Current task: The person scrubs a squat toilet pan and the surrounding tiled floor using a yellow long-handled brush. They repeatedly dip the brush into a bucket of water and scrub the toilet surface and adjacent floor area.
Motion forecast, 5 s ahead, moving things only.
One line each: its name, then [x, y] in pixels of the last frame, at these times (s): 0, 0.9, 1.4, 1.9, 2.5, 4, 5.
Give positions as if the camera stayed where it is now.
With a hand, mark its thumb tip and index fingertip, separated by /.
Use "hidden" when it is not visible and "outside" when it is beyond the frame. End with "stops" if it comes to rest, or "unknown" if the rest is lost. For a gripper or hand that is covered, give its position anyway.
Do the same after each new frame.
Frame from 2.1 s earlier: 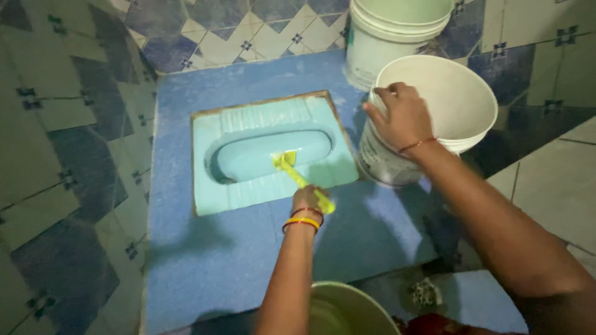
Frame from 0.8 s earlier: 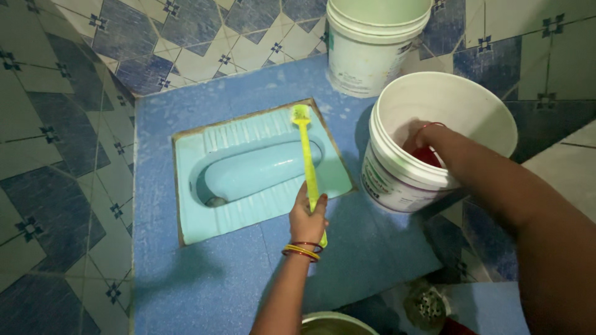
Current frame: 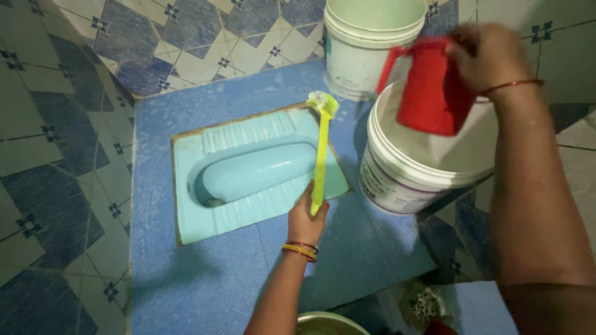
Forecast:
yellow long-handled toilet brush: [321, 160] [328, 167] [329, 170] [312, 188] [285, 179] [238, 171] [278, 161]
red plastic mug: [438, 87] [371, 56] [351, 49] [446, 127] [424, 159] stops
left hand: [326, 204]/[312, 182] [329, 212]/[317, 189] [330, 214]/[318, 192] [315, 202]/[311, 194] [290, 197]/[296, 189] [248, 226]/[233, 207] [250, 221]/[236, 206]
right hand: [447, 46]/[451, 31] [400, 22]/[404, 9] [382, 22]/[388, 18] [450, 85]/[452, 78] [308, 160]/[319, 155] [256, 199]/[261, 194] [279, 190]/[290, 179]

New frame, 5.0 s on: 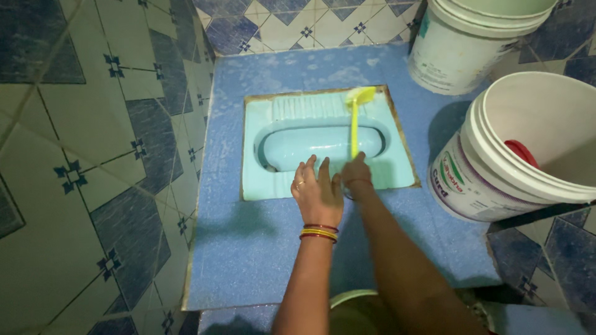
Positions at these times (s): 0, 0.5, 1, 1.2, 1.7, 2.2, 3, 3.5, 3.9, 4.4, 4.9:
yellow long-handled toilet brush: [355, 135] [326, 133] [383, 141] [385, 147] [317, 182] [381, 186] [315, 199] [322, 187] [337, 193] [330, 199] [346, 208]
left hand: [337, 177]/[326, 160] [337, 176]/[325, 160] [339, 198]/[322, 180] [342, 218]/[326, 198] [331, 216]/[319, 199] [332, 225]/[317, 213] [328, 240]/[320, 234] [335, 241]/[323, 230] stops
right hand: [350, 164]/[361, 155] [337, 165]/[346, 153] [390, 168]/[392, 169] [392, 174]/[395, 177] [349, 196]/[351, 190] [426, 201]/[435, 194] [367, 211]/[371, 200] [371, 197]/[377, 184] [386, 218]/[379, 198] [385, 218]/[376, 199] [403, 230]/[402, 225]

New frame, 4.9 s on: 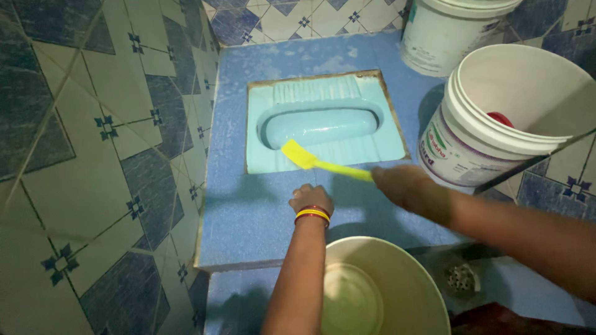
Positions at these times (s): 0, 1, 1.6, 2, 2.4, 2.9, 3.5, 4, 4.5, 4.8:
yellow long-handled toilet brush: [337, 168] [358, 153] [388, 158] [393, 149] [405, 137] [410, 128] [381, 109] [365, 120] [339, 113] [351, 110]
left hand: [326, 198]/[318, 192] [333, 180]/[317, 163] [327, 171]/[309, 154] [360, 162]/[348, 139] [352, 167]/[342, 148] [349, 167]/[340, 148] [334, 155]/[315, 147] [325, 165]/[307, 152] [329, 163]/[311, 146] [323, 161]/[305, 144]
right hand: [387, 184]/[387, 181] [396, 178]/[398, 173] [433, 186]/[430, 185] [439, 180]/[437, 176] [438, 168]/[438, 167] [432, 150]/[432, 143] [390, 134]/[394, 132] [373, 153]/[381, 147] [343, 146]/[346, 132] [356, 131]/[360, 137]

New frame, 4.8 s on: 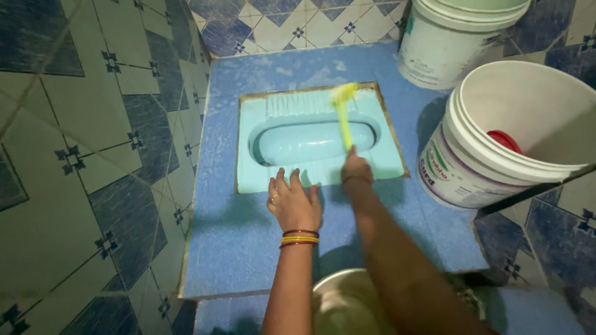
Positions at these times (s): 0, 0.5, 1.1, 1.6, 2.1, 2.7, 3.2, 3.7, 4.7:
yellow long-handled toilet brush: [346, 128] [305, 131] [321, 129] [315, 130] [272, 139] [272, 143] [361, 111] [381, 122] [355, 127]
left hand: [315, 188]/[295, 170] [310, 187]/[291, 170] [313, 186]/[296, 168] [316, 186]/[298, 168] [311, 177]/[296, 164] [320, 175]/[307, 162] [329, 175]/[316, 161] [331, 177]/[320, 164] [326, 174]/[317, 161]
right hand: [351, 150]/[354, 155] [322, 156]/[324, 150] [337, 155]/[341, 155] [332, 157]/[335, 154] [291, 164]/[294, 161] [299, 173]/[298, 159] [373, 136]/[377, 131] [405, 131]/[404, 128] [359, 156]/[364, 158]

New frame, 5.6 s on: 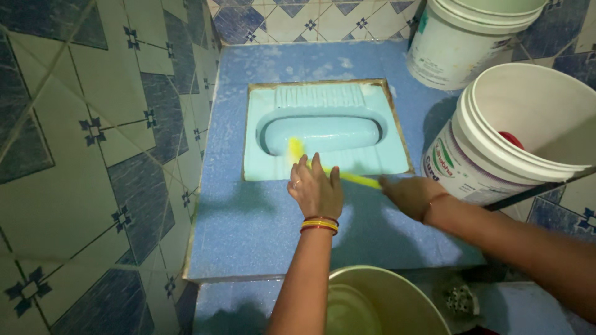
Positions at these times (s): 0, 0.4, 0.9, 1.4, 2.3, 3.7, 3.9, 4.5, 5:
yellow long-handled toilet brush: [345, 176] [306, 186] [390, 166] [425, 158] [384, 106] [352, 116] [298, 124] [298, 126] [288, 126]
left hand: [336, 170]/[315, 155] [326, 194]/[316, 179] [336, 193]/[321, 177] [340, 192]/[325, 173] [347, 190]/[332, 173] [333, 159]/[321, 148] stops
right hand: [389, 192]/[385, 179] [365, 217]/[356, 198] [419, 204]/[419, 183] [454, 188]/[458, 178] [395, 130]/[398, 130] [347, 142]/[353, 144] [319, 156]/[322, 152] [322, 162]/[322, 155] [304, 163]/[307, 160]

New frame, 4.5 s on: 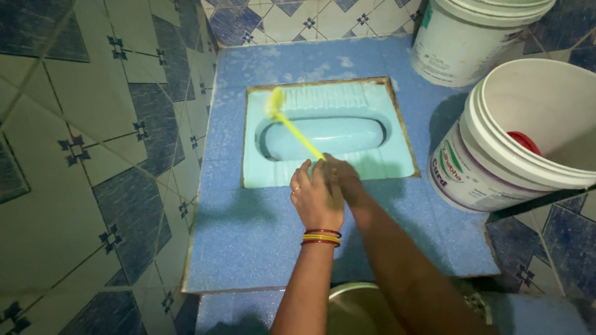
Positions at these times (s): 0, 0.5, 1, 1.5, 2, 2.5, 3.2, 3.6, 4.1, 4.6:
yellow long-handled toilet brush: [299, 135] [289, 135] [295, 160] [234, 190] [204, 130] [186, 139] [222, 209] [180, 155] [187, 160] [235, 176]
left hand: [334, 173]/[321, 161] [334, 175]/[322, 164] [293, 170]/[289, 154] [190, 167]/[171, 151] [121, 128]/[106, 106] [71, 116]/[59, 96] [143, 161]/[105, 134] [136, 153]/[100, 128] [122, 146]/[94, 123] [144, 139]/[122, 124]
right hand: [324, 171]/[325, 163] [306, 173]/[309, 169] [329, 168]/[321, 160] [268, 217]/[267, 212] [233, 178]/[239, 168] [219, 199]/[223, 179] [231, 239]/[237, 231] [217, 235]/[222, 209] [221, 237]/[225, 213] [253, 209]/[257, 198]

